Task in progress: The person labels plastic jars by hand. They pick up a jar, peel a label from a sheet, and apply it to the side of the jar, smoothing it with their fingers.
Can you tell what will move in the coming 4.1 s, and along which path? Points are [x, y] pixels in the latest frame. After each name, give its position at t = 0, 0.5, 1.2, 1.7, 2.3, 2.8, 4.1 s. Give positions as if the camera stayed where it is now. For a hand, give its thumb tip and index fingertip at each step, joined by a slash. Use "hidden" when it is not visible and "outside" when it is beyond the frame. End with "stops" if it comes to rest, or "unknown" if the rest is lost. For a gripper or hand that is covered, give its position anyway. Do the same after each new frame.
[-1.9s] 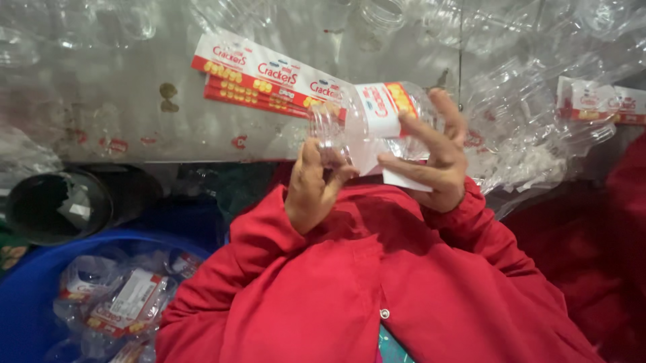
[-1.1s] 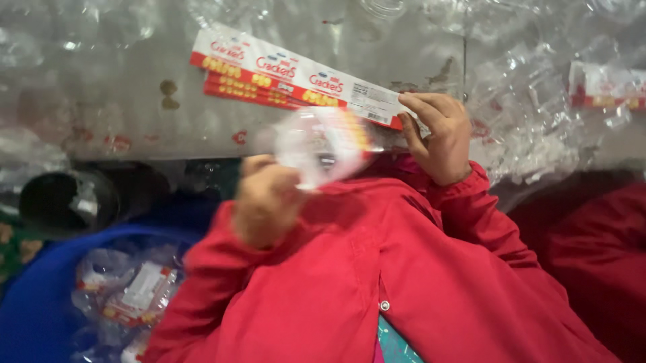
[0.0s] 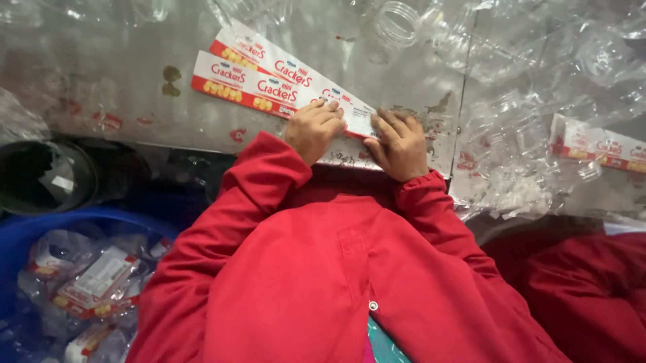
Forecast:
stack of red and white Crackers labels: [288, 89] [293, 101] [310, 99] stops
red and white Crackers label: [298, 83] [328, 99] [384, 114] [350, 151] [360, 146] [368, 152] [355, 182]
left hand: [338, 126]/[340, 123] [345, 128]/[332, 129] [297, 118]/[287, 82] [359, 172]/[361, 150] [368, 185]/[362, 163] [261, 135]/[281, 148] [357, 176]/[356, 163]
right hand: [366, 139]/[375, 115] [375, 154]/[395, 119] [484, 120]/[489, 121] [378, 173]/[373, 168] [364, 191]/[361, 181] [372, 188]/[371, 180] [352, 182]/[357, 177]

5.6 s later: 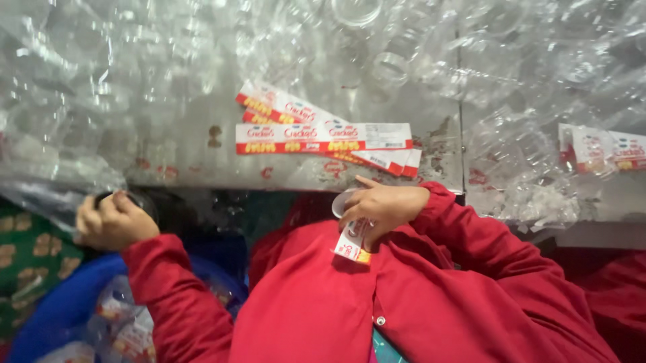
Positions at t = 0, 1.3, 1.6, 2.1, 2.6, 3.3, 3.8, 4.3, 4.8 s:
stack of red and white Crackers labels: [326, 134] [326, 134] [326, 134] [326, 134] [326, 134] [326, 134] [337, 150] [327, 140] [335, 152]
red and white Crackers label: [352, 230] [420, 184] [391, 198] [380, 215] [391, 198] [406, 190] hidden hidden hidden
clear plastic jar: hidden [355, 207] [372, 217] [372, 213] [376, 199] [389, 190] [217, 324] hidden hidden
left hand: [120, 194]/[116, 197] [342, 180]/[346, 153] [315, 180]/[359, 160] [355, 204]/[358, 160] [331, 168]/[336, 179] [374, 212]/[359, 202] [214, 282]/[189, 286] [338, 165]/[329, 126] [354, 172]/[335, 133]
right hand: [366, 246]/[341, 226] [447, 177]/[444, 171] [418, 189]/[412, 175] [407, 211]/[404, 192] [398, 212]/[422, 172] [420, 182]/[423, 163] [427, 168]/[427, 156] [379, 173]/[393, 134] [388, 171]/[402, 145]

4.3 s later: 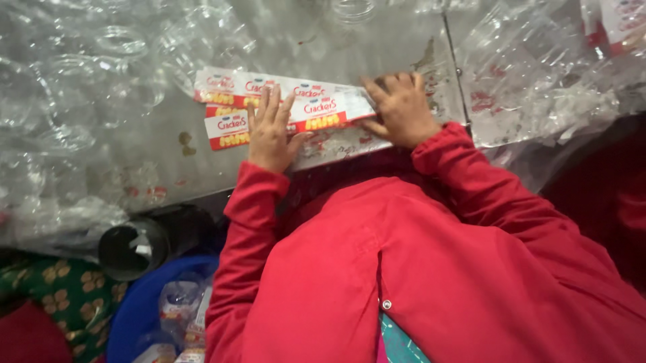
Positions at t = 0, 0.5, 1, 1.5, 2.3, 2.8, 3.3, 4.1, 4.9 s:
stack of red and white Crackers labels: [300, 105] [307, 118] [303, 115] [282, 108] stops
red and white Crackers label: hidden hidden [307, 117] [313, 151] [305, 150] [311, 149] [340, 164] [342, 171] [364, 213]
left hand: [312, 132]/[288, 92] [332, 135]/[301, 96] [309, 124]/[308, 120] [362, 176]/[356, 164] [343, 164]/[334, 143] [229, 156]/[226, 162] [365, 183]/[366, 179] [361, 185]/[356, 153] [408, 225]/[391, 214]
right hand: [359, 129]/[364, 80] [366, 125]/[374, 91] [373, 129]/[372, 108] [373, 142]/[366, 115] [410, 103]/[401, 109] [444, 143]/[444, 135] [381, 159]/[379, 152] [493, 104]/[486, 114] [382, 192]/[373, 149]

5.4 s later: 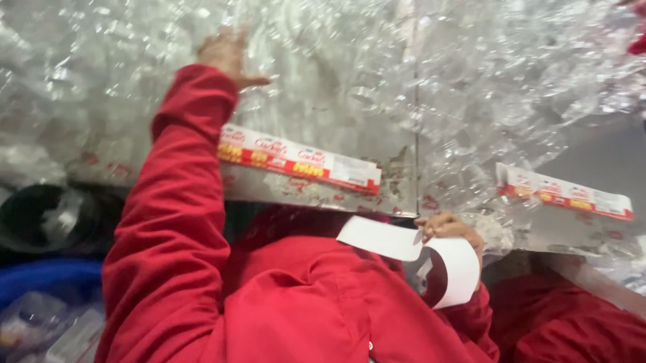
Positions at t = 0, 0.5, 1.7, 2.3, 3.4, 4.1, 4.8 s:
stack of red and white Crackers labels: [288, 159] [288, 159] [288, 159] [288, 159] [296, 162] [304, 163] [282, 152]
red and white Crackers label: [429, 252] [443, 225] [345, 236] [366, 210] hidden hidden hidden
clear plastic jar: hidden [290, 90] [341, 229] [355, 209] hidden hidden hidden
red and white Crackers label: hidden hidden hidden hidden hidden [318, 169] [278, 197]
left hand: [268, 84]/[244, 24] [297, 128]/[279, 56] [317, 219]/[321, 183] [339, 233]/[323, 223] [291, 215]/[291, 191] [330, 186]/[332, 178] [347, 232]/[350, 222]
right hand: [437, 240]/[433, 230] [459, 216]/[459, 209] [367, 239]/[365, 201] [368, 229]/[368, 215] [356, 195]/[370, 166] [371, 197]/[371, 191] [348, 225]/[348, 212]

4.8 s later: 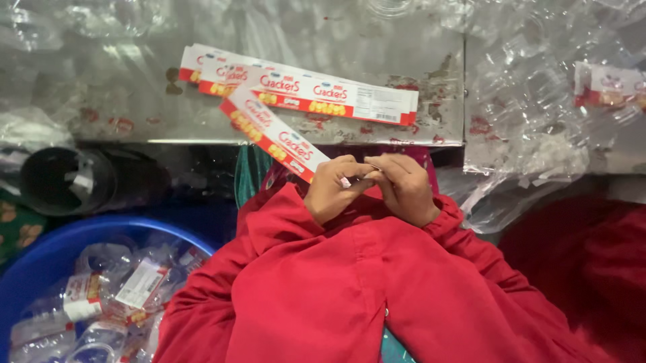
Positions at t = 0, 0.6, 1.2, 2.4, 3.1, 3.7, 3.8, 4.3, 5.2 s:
red and white Crackers label: [288, 146] [275, 153] [276, 163] [412, 178] [363, 175] [366, 181] [367, 180] [373, 181] [388, 184]
left hand: [371, 180]/[375, 168] [363, 182]/[372, 161] [342, 166]/[349, 148] [350, 201]/[339, 132] [351, 170]/[343, 168] [385, 202]/[391, 188] [385, 203]/[392, 194] [384, 202]/[393, 187] [390, 213]/[399, 190]
right hand: [371, 172]/[371, 157] [380, 164]/[386, 155] [441, 140]/[434, 129] [462, 195]/[471, 195] [453, 178]/[461, 161] [396, 189]/[399, 173] [389, 193]/[389, 180] [418, 191]/[416, 180] [454, 198]/[468, 190]

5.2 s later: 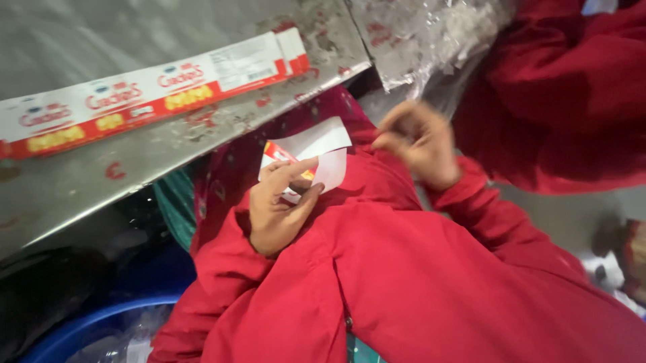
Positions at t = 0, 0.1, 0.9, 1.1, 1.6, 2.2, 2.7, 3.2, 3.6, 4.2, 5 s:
red and white Crackers label: [303, 159] [303, 154] [305, 156] [309, 155] [304, 158] [295, 167] [296, 162] [296, 162] [309, 226] [368, 136] [363, 109]
clear plastic jar: hidden hidden hidden hidden hidden [394, 10] [327, 20] [254, 32] [248, 25] [248, 25] [249, 164]
left hand: [320, 187]/[316, 161] [323, 189]/[322, 168] [326, 192]/[328, 172] [328, 194]/[333, 180] [323, 189]/[324, 174] [320, 193]/[323, 179] [314, 191]/[315, 174] [314, 185]/[315, 173] [329, 261]/[314, 254] [210, 62]/[188, 40] [232, 153]/[194, 102]
right hand: [377, 140]/[385, 125] [351, 171]/[359, 149] [358, 179]/[361, 163] [341, 182]/[342, 169] [456, 85]/[458, 83] [385, 33]/outside [326, 46]/outside [258, 108]/[249, 17] [308, 214]/[246, 162] [365, 161]/[355, 93] [354, 93]/[351, 81]

